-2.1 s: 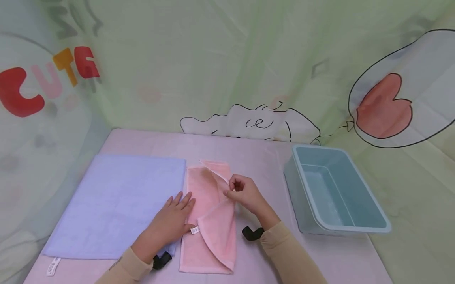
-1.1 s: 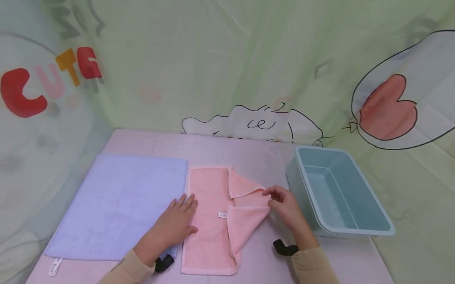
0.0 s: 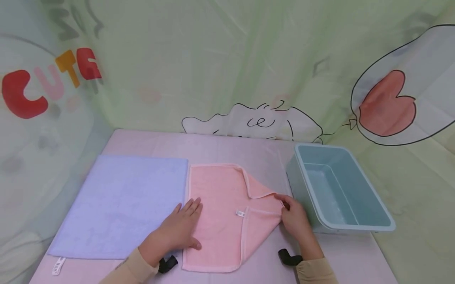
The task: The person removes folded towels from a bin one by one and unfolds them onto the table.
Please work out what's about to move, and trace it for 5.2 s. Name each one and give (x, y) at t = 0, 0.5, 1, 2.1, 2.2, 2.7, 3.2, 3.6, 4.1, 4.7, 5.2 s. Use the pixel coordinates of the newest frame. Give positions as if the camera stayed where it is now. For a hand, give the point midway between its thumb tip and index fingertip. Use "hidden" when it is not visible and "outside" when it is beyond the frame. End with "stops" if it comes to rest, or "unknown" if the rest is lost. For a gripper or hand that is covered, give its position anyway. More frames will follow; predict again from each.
right hand: (289, 201) (290, 200) (283, 197) (273, 217) (274, 219) (281, 230) (283, 241) (278, 233) (268, 207) (261, 198) (257, 200)

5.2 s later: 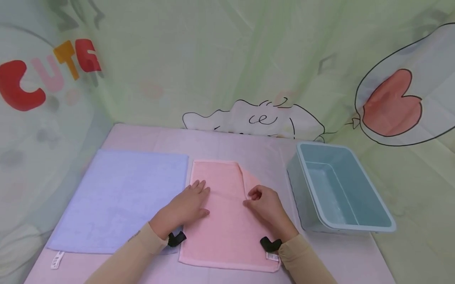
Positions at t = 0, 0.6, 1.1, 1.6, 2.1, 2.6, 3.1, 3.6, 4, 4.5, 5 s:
left hand: (220, 200) (221, 178) (220, 174) unknown
right hand: (257, 198) (260, 195) (273, 179) (280, 166) (284, 162) (278, 160) (253, 174) (248, 184) (249, 181) (256, 177) unknown

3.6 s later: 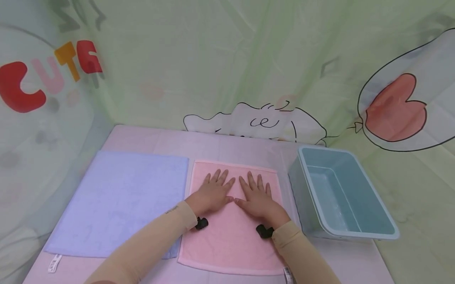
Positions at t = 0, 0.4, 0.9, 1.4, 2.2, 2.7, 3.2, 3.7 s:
right hand: (248, 187) (250, 185) (257, 180) unknown

